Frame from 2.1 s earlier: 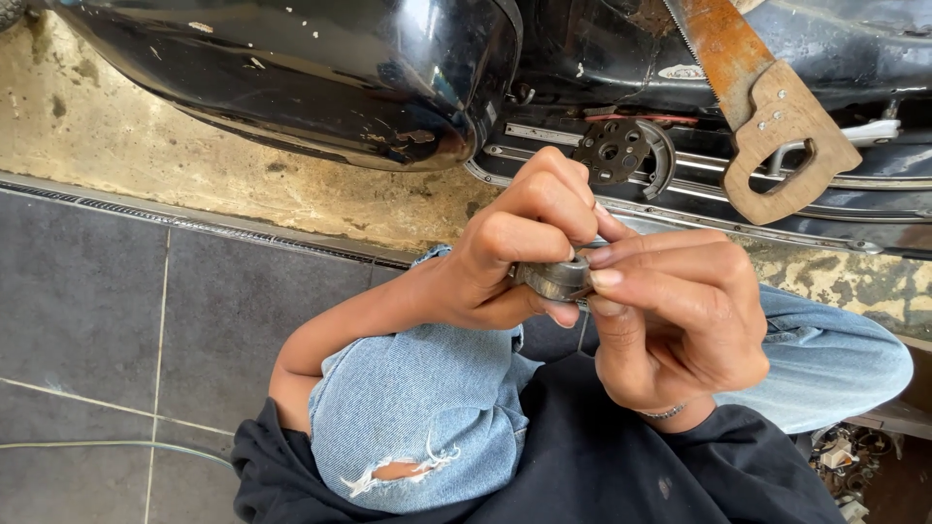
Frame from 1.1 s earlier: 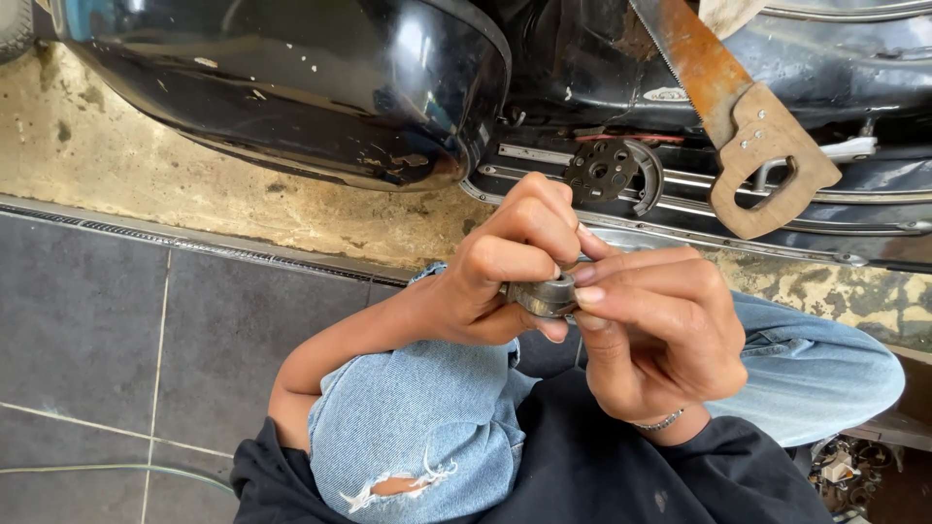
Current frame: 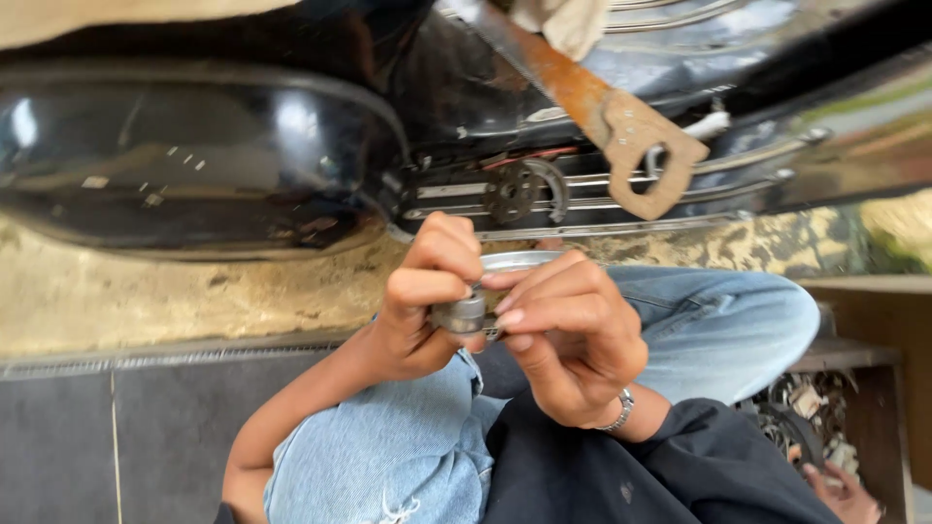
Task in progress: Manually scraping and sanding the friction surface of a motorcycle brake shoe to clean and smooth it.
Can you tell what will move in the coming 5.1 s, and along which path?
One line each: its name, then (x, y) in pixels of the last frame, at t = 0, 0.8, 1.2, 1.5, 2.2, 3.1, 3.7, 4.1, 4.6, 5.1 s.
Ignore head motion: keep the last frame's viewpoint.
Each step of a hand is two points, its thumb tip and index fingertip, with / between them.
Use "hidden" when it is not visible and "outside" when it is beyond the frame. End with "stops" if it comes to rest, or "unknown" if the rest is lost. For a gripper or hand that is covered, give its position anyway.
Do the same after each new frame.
curved metal brake shoe: (469, 303) (617, 395) (558, 358) (550, 335) (554, 321) (529, 325) (534, 324) (519, 316) (508, 313) (507, 314)
left hand: (492, 345)/(466, 298) (622, 455)/(611, 387) (572, 411)/(558, 344) (572, 379)/(553, 322) (579, 363)/(563, 307) (554, 365)/(526, 317) (556, 364)/(536, 316) (545, 355)/(521, 304) (534, 348)/(507, 298) (537, 351)/(507, 300)
right hand: (508, 329)/(515, 322) (646, 434)/(680, 428) (593, 376)/(607, 375) (575, 353)/(590, 350) (585, 326)/(588, 325) (549, 321)/(560, 334) (567, 323)/(573, 331) (549, 315)/(554, 321) (541, 308)/(541, 315) (540, 310)/(540, 318)

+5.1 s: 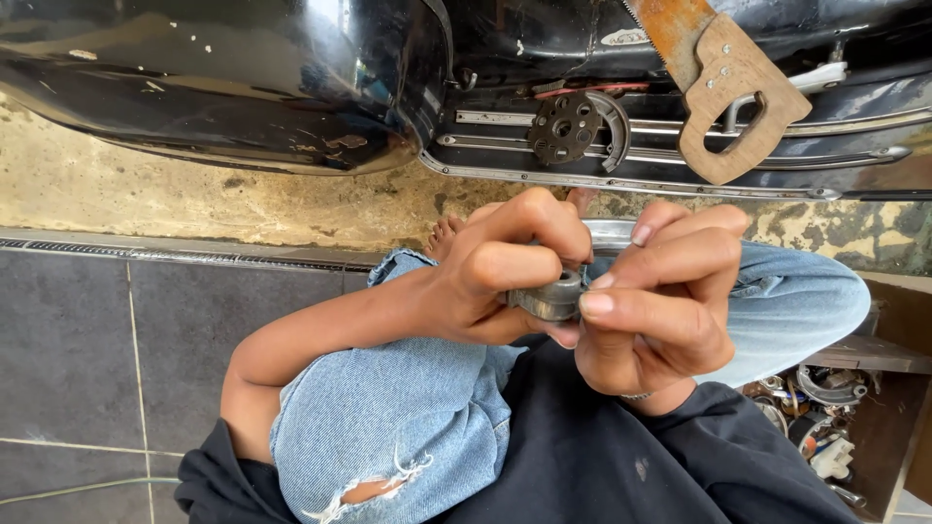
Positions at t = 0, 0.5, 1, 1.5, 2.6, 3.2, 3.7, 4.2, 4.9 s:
curved metal brake shoe: (553, 294) (549, 295) (556, 293) (544, 283) (543, 284) (559, 274) (554, 267) (558, 304) (550, 364)
small flat scraper blade: hidden hidden hidden hidden hidden hidden hidden (762, 319) (717, 315)
left hand: (581, 339)/(558, 279) (575, 341)/(552, 279) (583, 344)/(566, 278) (578, 329)/(555, 265) (581, 329)/(553, 271) (587, 321)/(562, 263) (587, 311)/(558, 254) (534, 268)/(540, 224) (556, 337)/(581, 288)
right hand: (595, 295)/(593, 304) (588, 292)/(588, 304) (594, 292)/(593, 302) (583, 285)/(583, 295) (581, 285)/(581, 294) (610, 282)/(607, 284) (602, 267)/(602, 277) (782, 312)/(846, 292) (723, 322)/(750, 294)

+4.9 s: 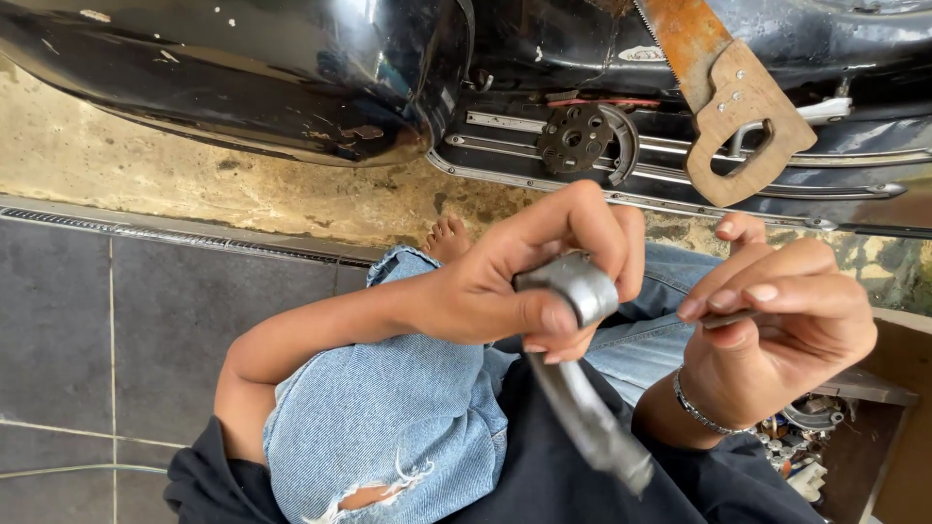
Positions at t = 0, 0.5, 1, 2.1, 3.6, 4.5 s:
curved metal brake shoe: (565, 357) (579, 355) (579, 361) (574, 362) (579, 258) (595, 253)
small flat scraper blade: (727, 319) (700, 356) (665, 366) (664, 335) (624, 257) (632, 244)
left hand: (574, 329)/(599, 282) (597, 402)/(588, 349) (605, 405)/(587, 354) (614, 405)/(596, 358) (614, 276)/(613, 235) (610, 276)/(633, 218)
right hand: (733, 326)/(761, 300) (699, 354)/(712, 345) (666, 360)/(676, 351) (668, 335)/(677, 325) (626, 254)/(661, 246) (645, 234)/(646, 226)

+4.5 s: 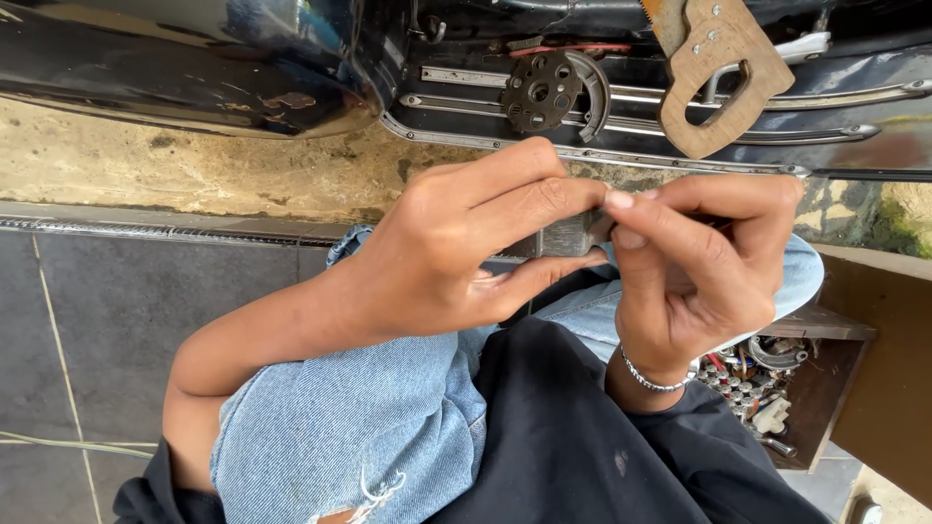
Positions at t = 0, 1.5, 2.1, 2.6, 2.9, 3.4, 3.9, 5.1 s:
small flat scraper blade: (603, 223) (597, 229) (586, 238) (591, 227) (586, 236) (597, 225) (594, 234) (592, 222)
left hand: (580, 260)/(602, 197) (576, 264)/(595, 206) (567, 262)/(592, 206) (567, 260)/(587, 202) (569, 260)/(587, 203) (576, 259)/(590, 198) (575, 239)/(592, 191) (591, 223)/(586, 177)
right hand: (616, 211)/(617, 203) (609, 222)/(602, 209) (601, 221)/(599, 212) (598, 221)/(597, 207) (598, 223)/(598, 212) (609, 220)/(610, 203) (607, 228)/(608, 212) (615, 214)/(613, 194)

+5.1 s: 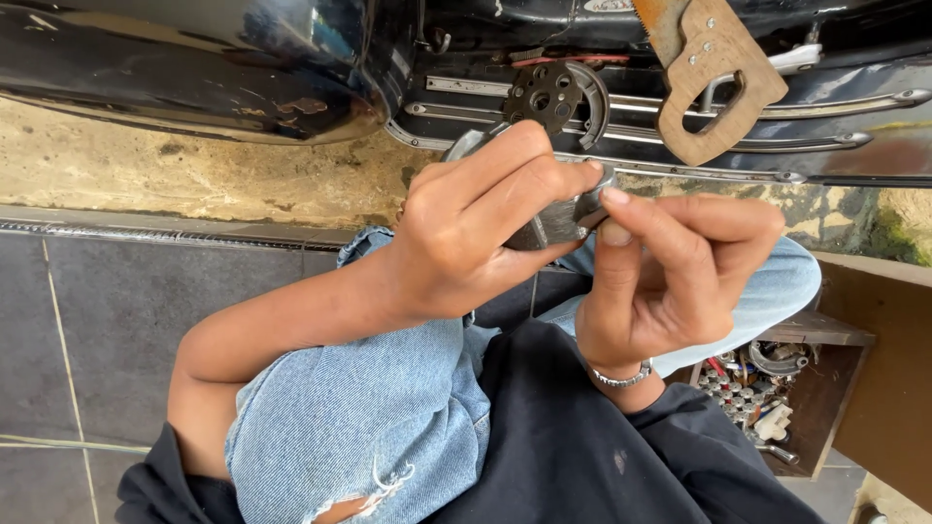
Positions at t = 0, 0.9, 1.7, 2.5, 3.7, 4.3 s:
curved metal brake shoe: (555, 223) (560, 212) (559, 208) (557, 204) (567, 204) (544, 178)
small flat scraper blade: (593, 218) (604, 208) (606, 196) (601, 200) (651, 176) (632, 140)
left hand: (592, 220)/(588, 173) (603, 184)/(589, 151) (606, 173)/(589, 143) (597, 172)/(575, 140) (610, 177)/(585, 150) (579, 174)/(560, 131)
right hand: (615, 211)/(613, 191) (632, 207)/(627, 180) (636, 200)/(634, 165) (631, 193)/(627, 166) (645, 184)/(642, 167) (624, 155)/(629, 129)

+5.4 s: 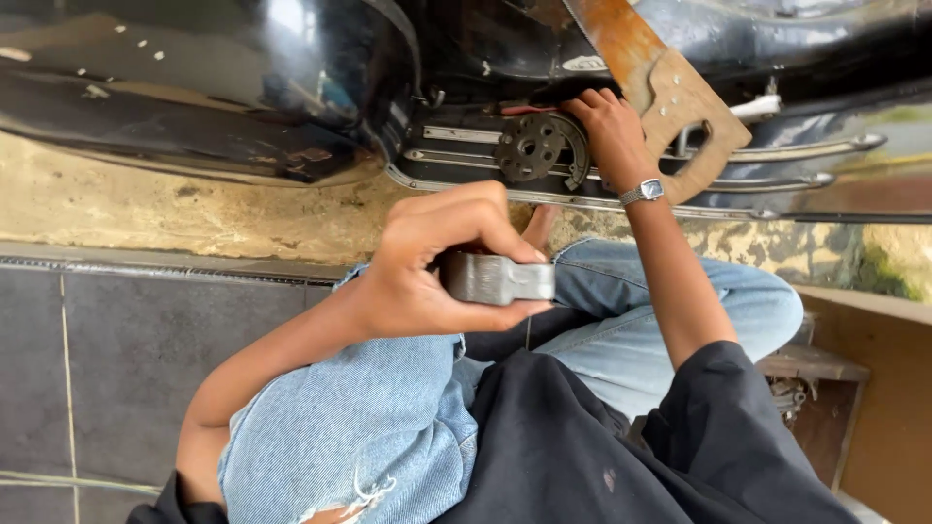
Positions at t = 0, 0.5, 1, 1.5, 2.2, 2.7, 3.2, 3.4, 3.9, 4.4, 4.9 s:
curved metal brake shoe: (492, 278) (507, 292) (516, 253) (508, 260) (509, 281) (501, 267) (503, 268) (503, 231) (502, 158) (514, 236) (515, 235)
red-handled wire brush: (546, 108) (550, 97) (596, 244) (549, 251) (592, 249) (609, 237) (636, 256) hidden hidden (591, 281) hidden
left hand: (537, 304)/(523, 263) (552, 317)/(538, 283) (548, 258)/(539, 224) (549, 263)/(537, 234) (554, 286)/(546, 261) (547, 276)/(521, 247) (533, 294)/(526, 260) (548, 262)/(524, 218) (519, 213)/(502, 139) (533, 282)/(547, 178) (534, 288)/(543, 170)
right hand: (581, 120)/(569, 105) (601, 110)/(589, 93) (653, 218)/(647, 243) (623, 212)/(638, 245) (625, 215)/(624, 247) (615, 201)/(621, 234) (615, 205)/(621, 238) (639, 203)/(637, 233) (718, 159)/(695, 145) (632, 249)/(631, 255) (653, 212)/(653, 209)

